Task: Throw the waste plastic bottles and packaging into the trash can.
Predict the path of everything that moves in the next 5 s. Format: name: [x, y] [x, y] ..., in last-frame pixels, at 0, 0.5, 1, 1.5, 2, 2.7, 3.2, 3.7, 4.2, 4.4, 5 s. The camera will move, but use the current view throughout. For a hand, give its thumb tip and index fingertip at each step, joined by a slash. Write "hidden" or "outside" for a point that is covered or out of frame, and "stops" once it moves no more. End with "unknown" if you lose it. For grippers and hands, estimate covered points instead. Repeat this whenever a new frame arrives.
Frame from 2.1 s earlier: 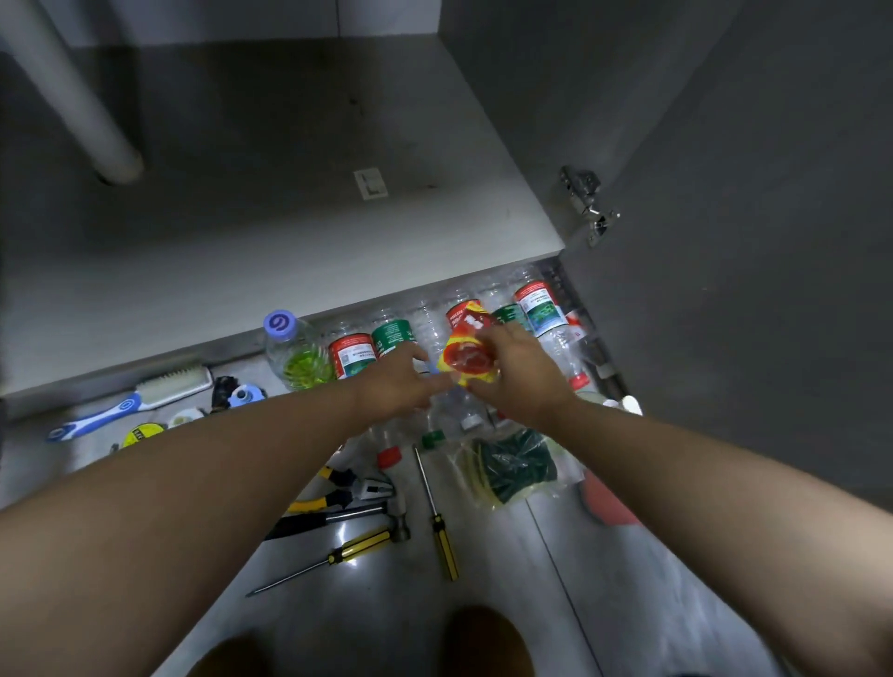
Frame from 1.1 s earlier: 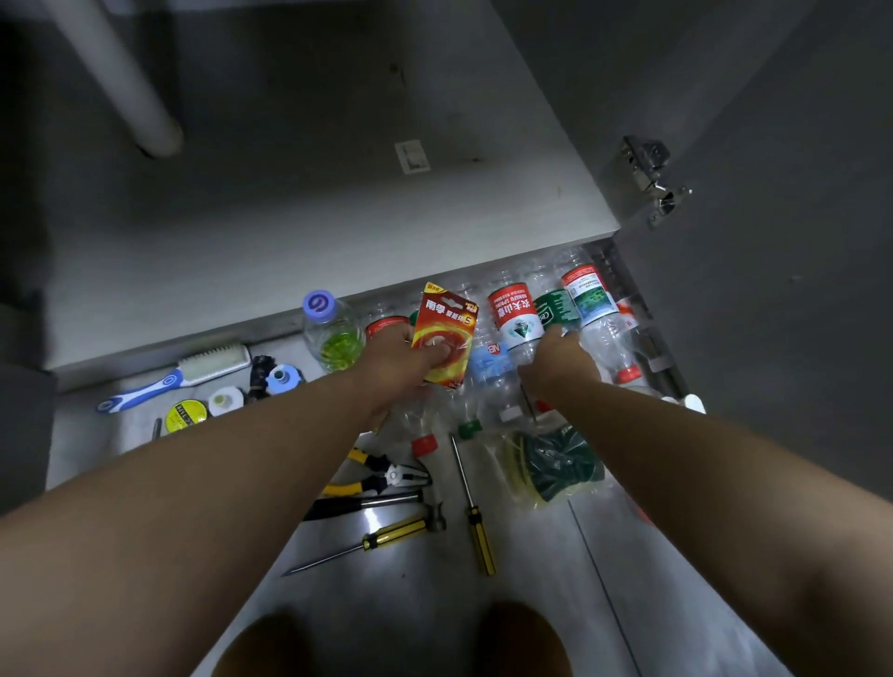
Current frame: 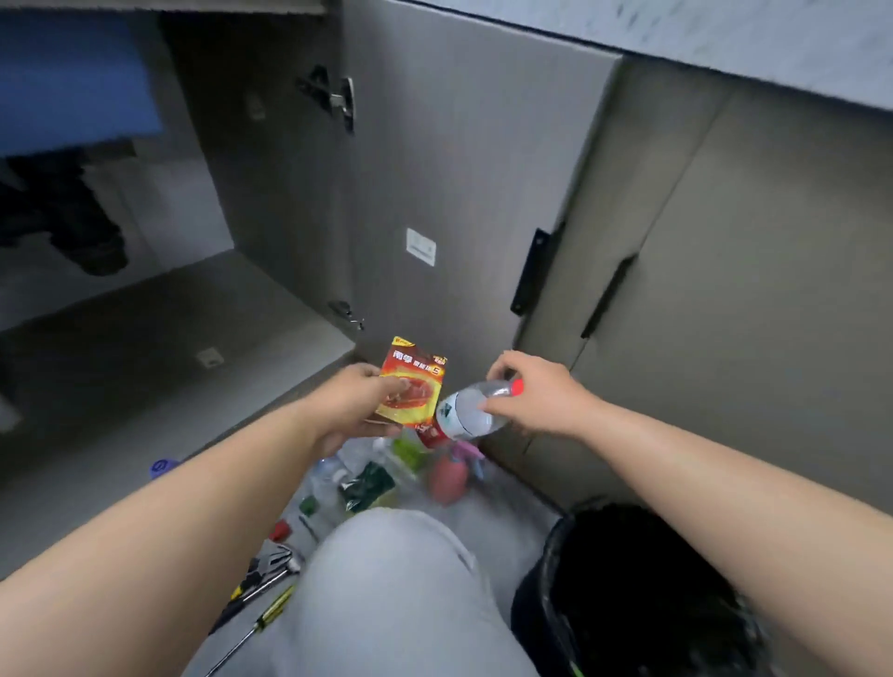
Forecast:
red and yellow battery package: [410, 382] [552, 456] [541, 448] [587, 469] [672, 570] [609, 669] stops
red-capped water bottle with red label: [467, 413] [721, 629] [599, 601] [591, 614] stops
clear bottle with blue label: [308, 448] [308, 448] [308, 448] [308, 448] [308, 448] [308, 448] [308, 448] [301, 445] [282, 449] [272, 445] [263, 452]
left hand: [410, 387]/[404, 391] [556, 463]/[542, 459] [546, 460]/[529, 446] [580, 492]/[571, 472] [561, 479]/[553, 473] [504, 472]/[502, 471] [252, 458]/[258, 463] [259, 487]/[268, 485] [279, 439]/[284, 463] [288, 433]/[280, 446] [277, 439]/[264, 453]
right hand: [480, 404]/[489, 387] [695, 557]/[671, 551] [596, 588]/[588, 558] [642, 470]/[615, 478] [676, 527]/[673, 527] [571, 472]/[556, 475] [360, 462]/[358, 466] [307, 464]/[327, 440] [284, 462]/[296, 467] [287, 456]/[288, 462] [345, 436]/[363, 402]

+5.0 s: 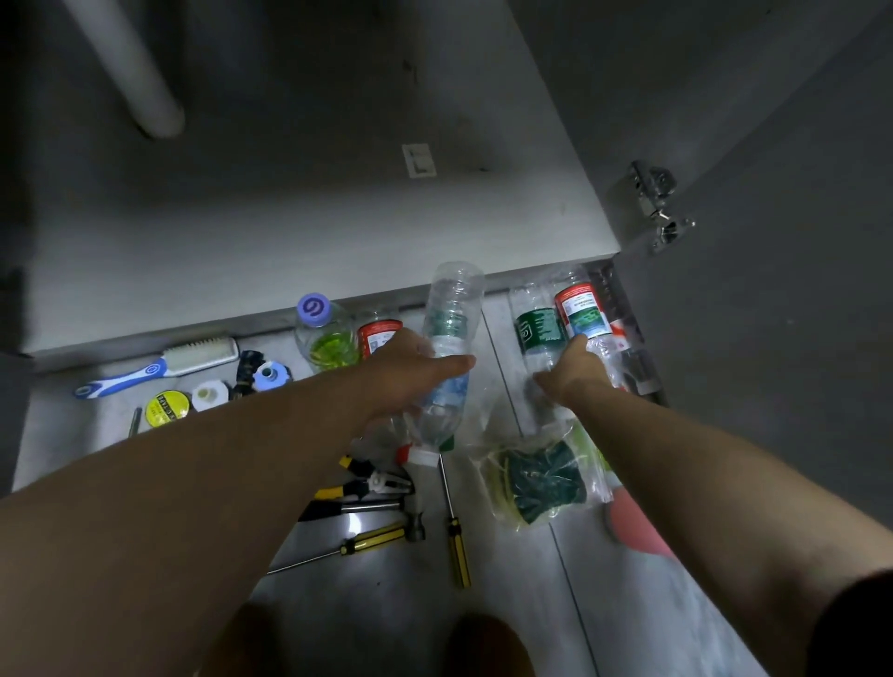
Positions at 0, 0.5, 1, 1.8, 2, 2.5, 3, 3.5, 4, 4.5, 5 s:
clear bottle with blue label: [446, 363] [488, 352] outside hidden hidden hidden hidden outside outside stops
white-capped bottle with dark green label: [541, 342] [582, 325] outside outside outside outside stops
left hand: [474, 357]/[441, 356] [540, 330]/[494, 345] outside unknown
right hand: [535, 375]/[579, 339] [593, 337]/[616, 344] outside outside outside outside unknown

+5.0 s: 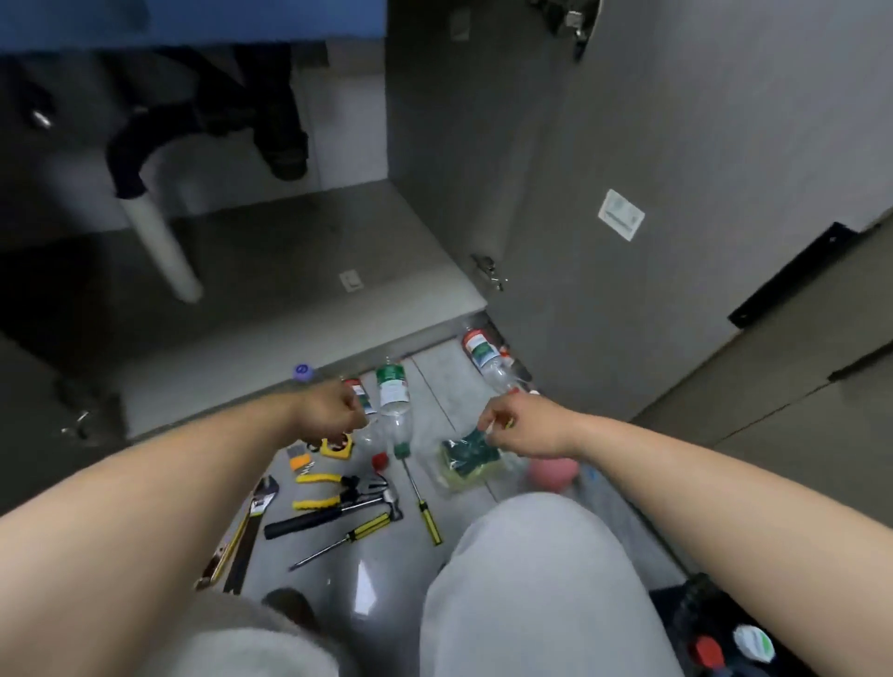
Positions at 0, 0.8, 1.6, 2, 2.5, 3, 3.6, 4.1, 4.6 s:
green-capped bottle with green and white label: [395, 402] [395, 395] [311, 451] [325, 432] [448, 366] [727, 499] [731, 566] [786, 589] [860, 611]
red-capped water bottle with red label: [363, 413] [363, 413] [353, 409] [368, 399] [501, 384] outside outside outside outside
left hand: [363, 417]/[359, 424] [358, 427]/[358, 424] [305, 493]/[305, 463] [321, 472]/[324, 447] [455, 394]/[449, 385] [715, 522]/[669, 502] [721, 600]/[680, 522] [743, 595]/[719, 558] [826, 612]/[796, 542]
right hand: [493, 436]/[485, 431] [383, 410]/[405, 406] [351, 435]/[374, 413] [356, 415]/[388, 400] [495, 381]/[515, 388] outside outside outside [849, 604]/[854, 571]

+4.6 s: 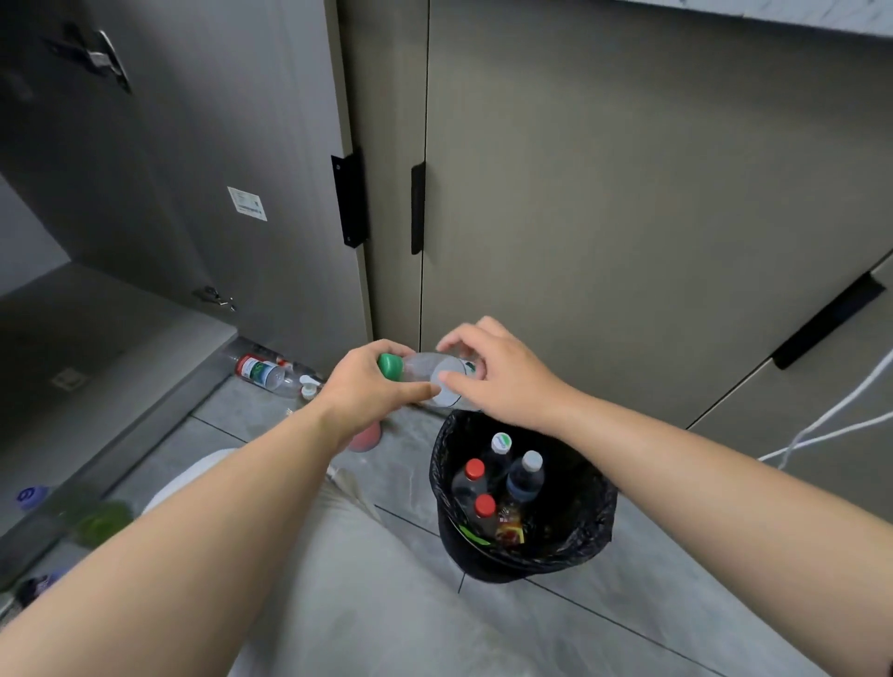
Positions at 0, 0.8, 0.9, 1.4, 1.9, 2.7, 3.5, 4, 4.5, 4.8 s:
green-capped bottle with green and white label: [435, 374] [517, 452] [526, 476] [530, 523] [547, 500] stops
red-capped water bottle with red label: [266, 374] [266, 374] [266, 374] [266, 374] [266, 374] [266, 374] [239, 390] [180, 424] [182, 439] [179, 444]
white-capped bottle with red and white label: [284, 363] [284, 363] [284, 363] [284, 363] [284, 363] [284, 363] [284, 363] [284, 363] [268, 364] [254, 380]
left hand: [440, 388]/[421, 361] [442, 399]/[449, 383] [439, 400]/[447, 388] [427, 411]/[437, 408] [358, 387]/[370, 386] [143, 423]/[155, 421] [191, 434]/[179, 432] [195, 434]/[178, 433] [197, 449]/[183, 448] [191, 451]/[179, 456]
right hand: [442, 375]/[442, 356] [517, 419]/[524, 400] [526, 440]/[532, 421] [561, 508]/[558, 497] [506, 447]/[518, 443] [259, 407]/[261, 399] [219, 397]/[245, 390] [232, 397]/[248, 388] [266, 396]/[277, 360] [256, 406]/[259, 368]

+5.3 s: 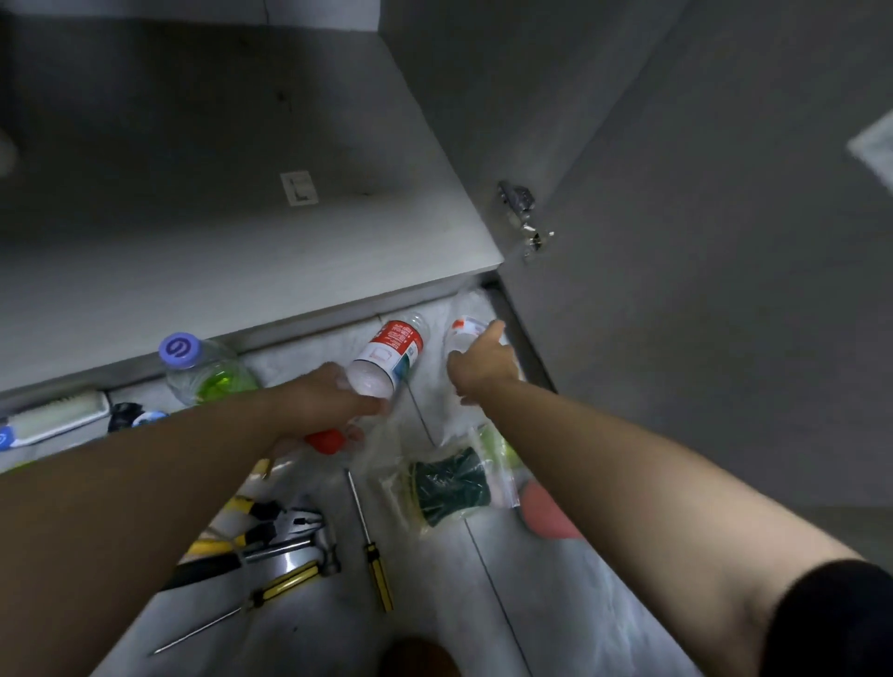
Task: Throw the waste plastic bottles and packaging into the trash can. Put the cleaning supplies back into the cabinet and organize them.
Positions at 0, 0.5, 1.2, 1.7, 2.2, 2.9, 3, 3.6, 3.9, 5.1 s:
red-capped water bottle with red label: [377, 370] [557, 370] outside outside outside hidden outside outside outside hidden
white-capped bottle with red and white label: [472, 339] [667, 391] outside outside outside outside outside outside outside hidden
pink spray bottle: [548, 512] [548, 512] [548, 512] [548, 512] [548, 512] hidden hidden hidden hidden [573, 515]
left hand: [395, 402]/[369, 383] [567, 415]/[504, 371] outside outside outside outside outside outside outside [410, 413]/[419, 406]
right hand: [455, 356]/[497, 321] [751, 407]/[770, 379] unknown

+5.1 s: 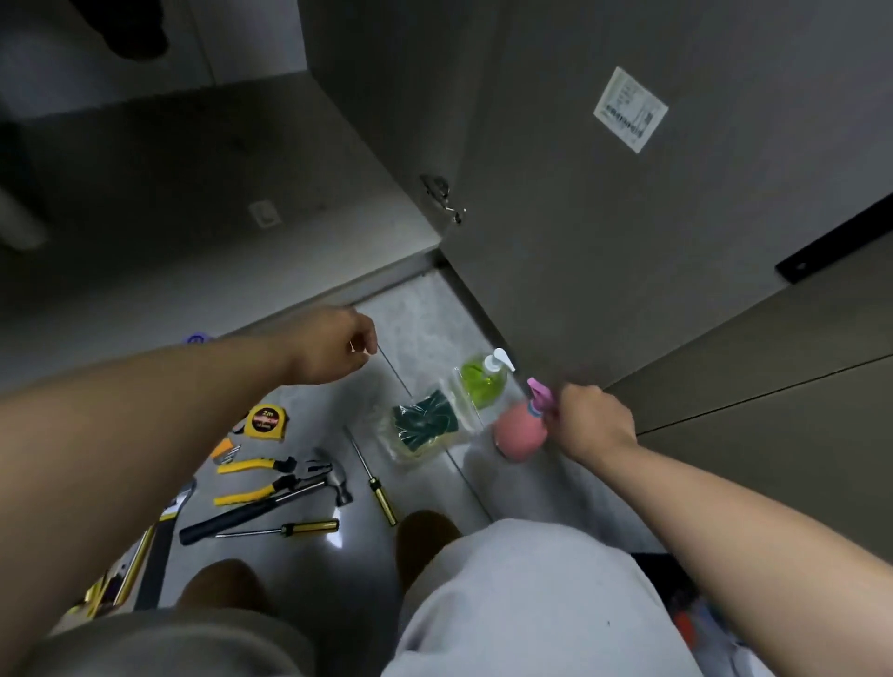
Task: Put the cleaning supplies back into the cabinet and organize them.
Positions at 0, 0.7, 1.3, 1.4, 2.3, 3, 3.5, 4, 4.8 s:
pink spray bottle: [525, 426] [407, 298] [426, 272] stops
purple-capped bottle of green liquid: [198, 341] [239, 374] [319, 354] [333, 349] [428, 327] [444, 307] stops
pump bottle of green soap: [483, 380] [483, 380] [483, 380] [483, 380] [483, 380] [483, 380] [481, 373] [470, 348] [469, 343]
left hand: [365, 354]/[373, 349] [203, 345]/[215, 340] [310, 325]/[303, 314] [330, 319]/[321, 307] [354, 307]/[357, 297] [347, 343]/[352, 341] [423, 422]/[409, 383] [416, 435]/[398, 411] [424, 439]/[406, 419]
right hand: [543, 398]/[564, 407] [427, 266]/[445, 279] [438, 241]/[457, 251] [439, 241]/[455, 239] [411, 324]/[435, 306] [453, 303]/[484, 302] [502, 356]/[506, 354] [491, 320]/[503, 323] [430, 441]/[440, 451]

